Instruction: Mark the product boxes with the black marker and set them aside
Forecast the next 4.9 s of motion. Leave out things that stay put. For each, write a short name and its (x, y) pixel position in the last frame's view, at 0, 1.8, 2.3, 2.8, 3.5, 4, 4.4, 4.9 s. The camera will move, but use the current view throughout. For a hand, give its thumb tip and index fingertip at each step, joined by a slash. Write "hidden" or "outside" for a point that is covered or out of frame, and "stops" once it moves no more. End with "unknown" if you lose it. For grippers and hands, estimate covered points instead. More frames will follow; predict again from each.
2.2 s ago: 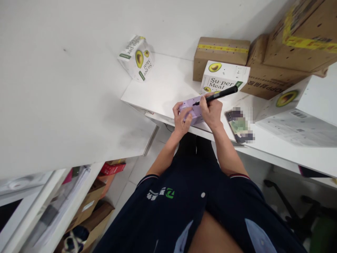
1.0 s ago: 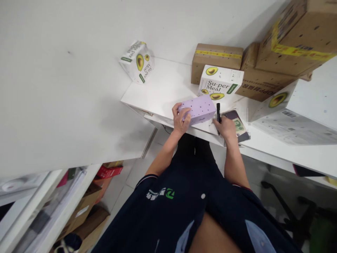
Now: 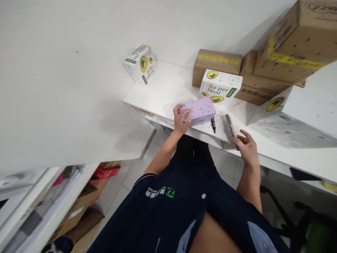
purple box: (198, 111) hidden hidden (198, 106) (158, 94) (151, 70) (155, 62) (157, 63)
smartphone: (231, 130) (195, 128) (196, 127) (203, 128) (239, 130) stops
right hand: (232, 137)/(238, 130) (202, 119)/(183, 124) (202, 120)/(184, 124) (208, 122)/(190, 124) (231, 134)/(241, 129) (232, 138)/(242, 133) stops

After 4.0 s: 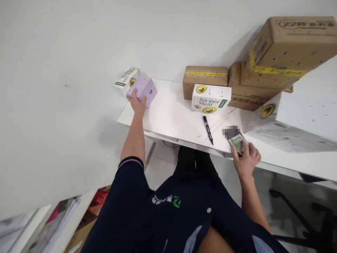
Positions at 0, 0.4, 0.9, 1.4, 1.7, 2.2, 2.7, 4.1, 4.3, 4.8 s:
purple box: (143, 90) (145, 82) stops
white Super Meal avocado box: (211, 98) (211, 98) (213, 99) (201, 102) (183, 116) (187, 124) (190, 127) (179, 129) (178, 129) (182, 130)
left hand: (148, 96)/(134, 90) (151, 87)/(137, 79) (202, 102)/(204, 83) (193, 111)/(188, 95) (184, 128)/(167, 115) (181, 136)/(166, 118) (182, 139)/(171, 126) (174, 140)/(151, 130) (177, 141)/(153, 130) (182, 146)/(160, 131)

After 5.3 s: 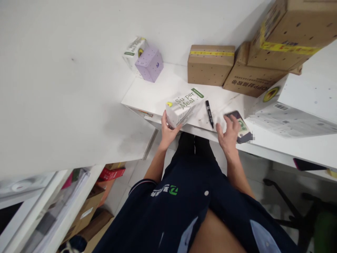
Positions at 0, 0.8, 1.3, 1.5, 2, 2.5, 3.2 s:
black marker: (210, 114) (210, 114) (210, 114) (210, 114) (210, 114) (208, 110) (224, 105)
white Super Meal avocado box: (183, 110) (185, 111) (184, 121) (185, 118) (183, 113) (184, 111) (186, 108)
right hand: (218, 124)/(224, 116) (203, 115)/(206, 105) (207, 114)/(202, 115) (206, 114)/(202, 114) (201, 118)/(200, 116) (207, 115)/(209, 115) (221, 103)/(216, 107)

